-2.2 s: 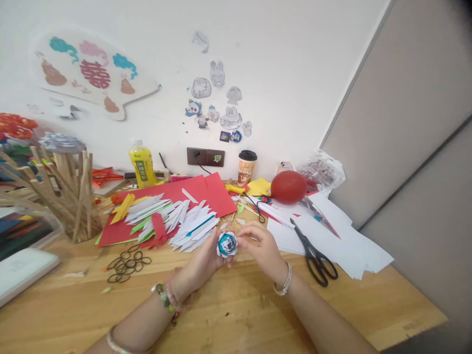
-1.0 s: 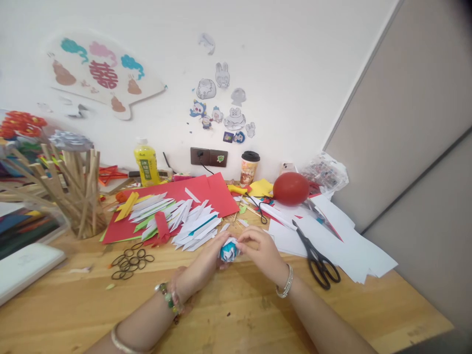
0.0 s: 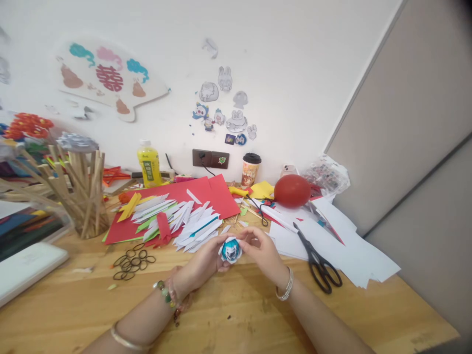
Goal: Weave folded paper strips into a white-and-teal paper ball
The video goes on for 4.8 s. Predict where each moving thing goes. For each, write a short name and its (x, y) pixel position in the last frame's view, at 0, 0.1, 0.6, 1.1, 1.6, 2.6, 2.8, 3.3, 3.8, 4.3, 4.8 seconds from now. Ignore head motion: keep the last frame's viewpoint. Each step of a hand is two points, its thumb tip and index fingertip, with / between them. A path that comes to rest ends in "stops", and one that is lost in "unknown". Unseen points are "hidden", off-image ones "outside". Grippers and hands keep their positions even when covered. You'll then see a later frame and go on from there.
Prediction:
white-and-teal paper ball: (231, 251) (232, 253) (229, 256) (230, 258) (228, 255) (228, 257) (230, 253) (230, 260) (231, 263) (231, 264) (231, 257)
left hand: (233, 236)/(239, 241) (234, 238)/(238, 246) (234, 244)/(240, 250) (235, 247)/(240, 253) (234, 241)/(235, 252) (233, 242)/(238, 250) (233, 239)/(238, 242) (236, 242)/(241, 255) (236, 256)/(239, 256) (236, 245)/(240, 255) (234, 236)/(236, 255)
right hand: (240, 242)/(239, 238) (239, 245)/(236, 240) (239, 246)/(236, 249) (236, 246)/(240, 252) (238, 245)/(241, 248) (236, 245)/(238, 252) (239, 241)/(240, 247) (236, 249)/(235, 249) (236, 248)/(237, 251) (236, 249)/(235, 247) (241, 247)/(240, 250)

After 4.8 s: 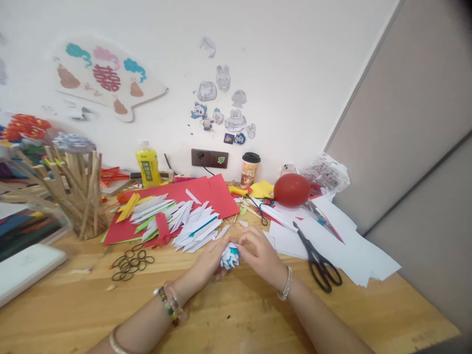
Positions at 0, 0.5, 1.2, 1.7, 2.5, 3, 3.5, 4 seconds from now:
white-and-teal paper ball: (230, 257) (230, 260) (230, 259) (230, 257) (230, 257) (231, 257) (230, 265) (230, 268)
right hand: (240, 246)/(240, 250) (240, 251)/(236, 254) (241, 249)/(240, 252) (238, 251)/(244, 251) (242, 247)/(238, 253) (239, 247)/(236, 248) (237, 254)/(237, 257) (238, 256)/(238, 260)

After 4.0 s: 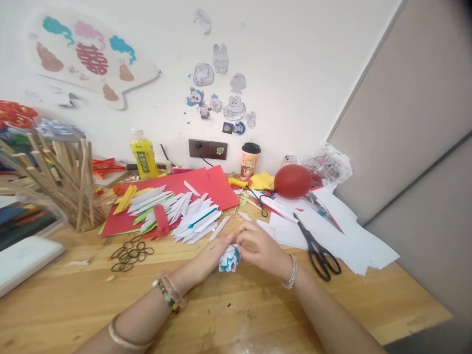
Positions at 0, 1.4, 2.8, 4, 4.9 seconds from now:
white-and-teal paper ball: (229, 259) (226, 259) (233, 242) stops
left hand: (234, 236)/(237, 252) (232, 232)/(236, 253) (227, 229)/(239, 230) (227, 227)/(239, 237) (227, 229)/(237, 235)
right hand: (238, 247)/(238, 251) (236, 250)/(239, 253) (244, 234)/(241, 236) (241, 237)/(242, 241) (240, 239)/(243, 241)

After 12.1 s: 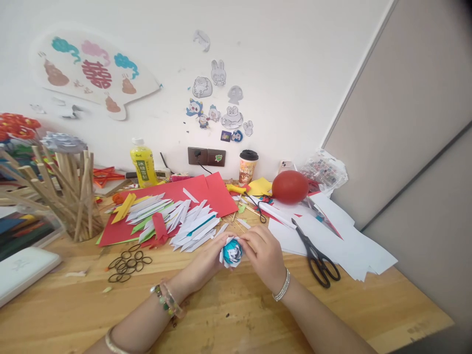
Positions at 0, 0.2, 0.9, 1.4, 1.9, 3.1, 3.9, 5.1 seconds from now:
white-and-teal paper ball: (232, 252) (232, 252) (232, 248) (233, 251) (234, 252) (232, 248) (231, 245) (229, 240)
left hand: (231, 241)/(241, 242) (231, 239)/(240, 242) (228, 237)/(239, 238) (230, 239)/(240, 241) (231, 238)/(240, 245) (229, 238)/(238, 237) (228, 235)/(235, 232) (225, 233)/(231, 229)
right hand: (242, 239)/(239, 243) (242, 239)/(238, 243) (237, 244)/(237, 242) (240, 240)/(241, 240) (241, 237)/(240, 239) (238, 241)/(238, 244) (242, 241)/(235, 240) (243, 246)/(233, 235)

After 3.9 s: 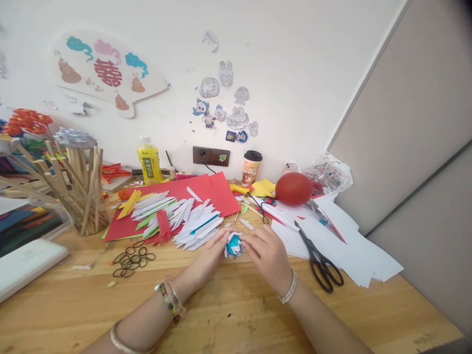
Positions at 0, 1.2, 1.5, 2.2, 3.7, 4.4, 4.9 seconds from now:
left hand: (231, 235)/(238, 232) (229, 232)/(235, 229) (229, 231)/(236, 228) (230, 233)/(237, 233) (235, 236)/(241, 238) (235, 238)/(243, 236) (236, 241)/(244, 239)
right hand: (245, 241)/(238, 240) (246, 246)/(237, 234) (245, 247)/(236, 233) (248, 245)/(240, 232) (247, 240)/(244, 241) stops

